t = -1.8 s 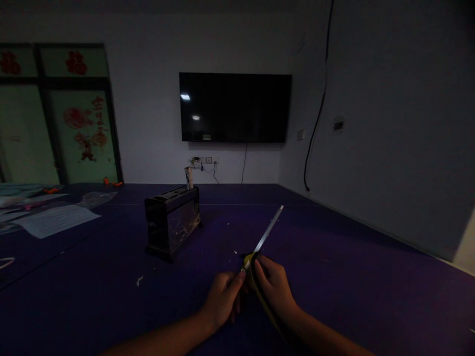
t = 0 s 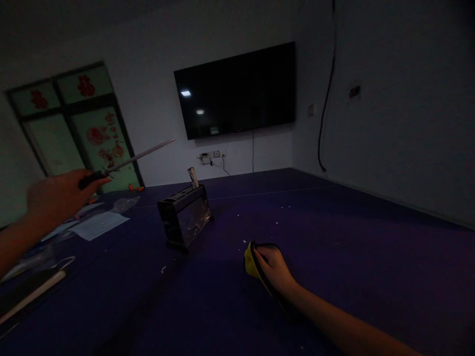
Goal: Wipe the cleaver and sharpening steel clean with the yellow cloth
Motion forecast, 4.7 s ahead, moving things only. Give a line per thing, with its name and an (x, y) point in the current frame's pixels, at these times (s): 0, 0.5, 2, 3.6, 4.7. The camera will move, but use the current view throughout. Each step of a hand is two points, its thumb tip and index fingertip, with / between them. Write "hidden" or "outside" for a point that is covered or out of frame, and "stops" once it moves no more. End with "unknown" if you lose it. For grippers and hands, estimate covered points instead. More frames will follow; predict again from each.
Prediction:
sharpening steel with black handle: (126, 162) (136, 192) (178, 171) (180, 176) hidden
left hand: (109, 179)/(90, 179) (131, 200)/(113, 197) (182, 182)/(182, 189) (175, 198)/(157, 197) (189, 181)/(194, 179)
right hand: (252, 250)/(260, 266) (253, 250)/(257, 266) (253, 250)/(257, 265) (261, 236)/(255, 227) unknown

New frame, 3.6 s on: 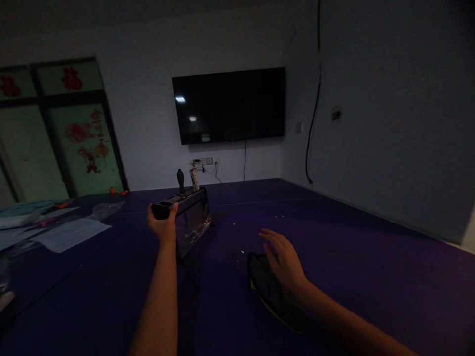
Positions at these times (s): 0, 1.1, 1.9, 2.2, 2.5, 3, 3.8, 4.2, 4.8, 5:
sharpening steel with black handle: (181, 182) hidden (329, 181) stops
black knife holder: (186, 220) hidden (332, 223) (338, 223) stops
steel cleaver with patterned handle: (195, 181) hidden (339, 186) stops
left hand: (175, 205)/(153, 203) (196, 188)/(199, 186) (199, 195)/(196, 196) (196, 192)/(201, 196) (203, 195)/(203, 199) (246, 197)/(265, 203) (246, 200)/(271, 212) (235, 195)/(261, 199) (208, 191)/(215, 196) (211, 195)/(209, 207)

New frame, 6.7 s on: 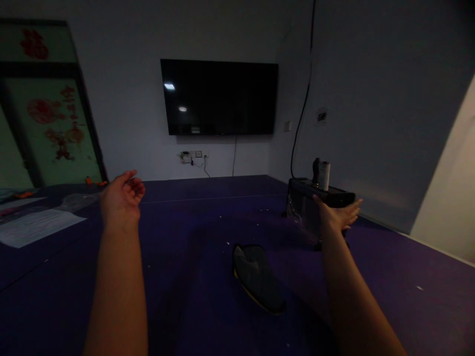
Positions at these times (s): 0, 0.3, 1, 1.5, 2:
sharpening steel with black handle: (315, 174) (315, 174) (279, 160) (234, 156) (210, 152)
black knife holder: (317, 212) (317, 211) (282, 199) (232, 205) (211, 206)
steel cleaver with patterned handle: (324, 178) (324, 178) (292, 168) (254, 169) (233, 165)
left hand: (130, 176)/(133, 174) (132, 176)/(138, 176) (167, 171)/(166, 171) (204, 188)/(196, 176) (185, 182)/(178, 169)
right hand: (312, 197)/(362, 201) (315, 198)/(359, 199) (293, 185)/(317, 176) (259, 187)/(265, 173) (243, 191)/(253, 167)

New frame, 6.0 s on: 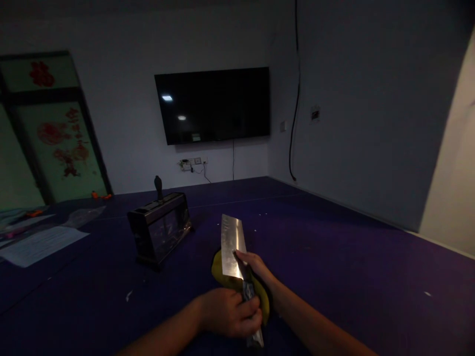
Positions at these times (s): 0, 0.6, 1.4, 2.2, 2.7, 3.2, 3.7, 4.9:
yellow and grey cloth: (237, 282) (244, 284) (252, 253) (236, 257) (237, 258) (239, 261) (236, 260) (233, 260)
steel cleaver with patterned handle: (235, 259) (230, 257) (217, 252) (214, 251) (215, 253) (213, 254) (215, 252) (218, 251)
left hand: (252, 325)/(265, 324) (236, 289)/(236, 293) (229, 279)/(229, 289) (227, 282)/(226, 286) (228, 281)/(227, 287) (227, 279)/(226, 289) (227, 282)/(226, 299) (229, 294)/(230, 290)
right hand: (238, 249)/(236, 261) (233, 251)/(231, 262) (267, 227)/(270, 229) (235, 270)/(218, 258) (232, 271)/(218, 260) (234, 271)/(215, 265) (233, 280)/(215, 276) (236, 280)/(217, 272)

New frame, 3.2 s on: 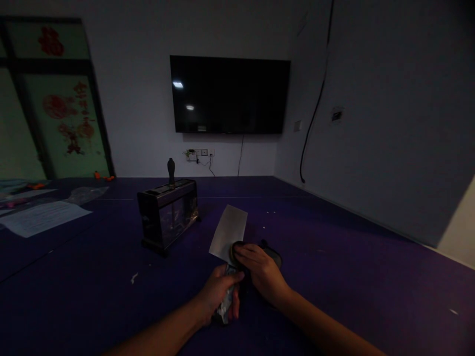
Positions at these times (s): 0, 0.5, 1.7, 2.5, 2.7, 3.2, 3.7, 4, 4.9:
yellow and grey cloth: (263, 255) (260, 254) (257, 253) (255, 265) (256, 265) (255, 264) (254, 263) (265, 252) (260, 263)
steel cleaver with patterned handle: (228, 245) (230, 243) (233, 242) (237, 246) (236, 247) (236, 246) (233, 247) (231, 245) (239, 249)
left hand: (244, 272)/(241, 282) (243, 275)/(241, 293) (245, 288)/(244, 284) (252, 293)/(243, 282) (253, 293)/(244, 282) (253, 290)/(244, 283) (251, 288)/(242, 281) (249, 281)/(241, 278) (254, 296)/(244, 286)
right hand: (251, 265)/(231, 256) (250, 274)/(231, 268) (253, 274)/(234, 264) (259, 257)/(246, 245) (258, 257)/(246, 246) (257, 259)/(245, 248) (256, 263)/(241, 254) (255, 271)/(237, 262) (263, 248)/(249, 231)

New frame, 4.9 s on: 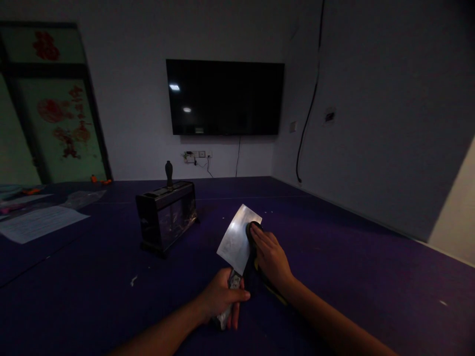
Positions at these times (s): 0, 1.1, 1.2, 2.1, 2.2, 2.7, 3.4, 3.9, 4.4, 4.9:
yellow and grey cloth: (258, 261) (254, 257) (254, 259) (263, 257) (262, 257) (260, 257) (267, 254) (258, 248) (262, 250) (262, 251)
left hand: (252, 293)/(243, 285) (250, 290)/(242, 281) (250, 293)/(242, 283) (252, 301)/(245, 287) (251, 298)/(244, 285) (249, 295)/(243, 283) (252, 304)/(245, 288) (252, 303)/(245, 289) (250, 298)/(247, 292) (251, 296)/(246, 302)
right hand: (261, 247)/(247, 230) (255, 253)/(239, 242) (257, 250)/(241, 238) (266, 241)/(254, 226) (264, 243)/(251, 228) (263, 246)/(248, 233) (274, 238)/(263, 222) (262, 244)/(247, 232) (247, 267)/(230, 260) (247, 273)/(229, 267)

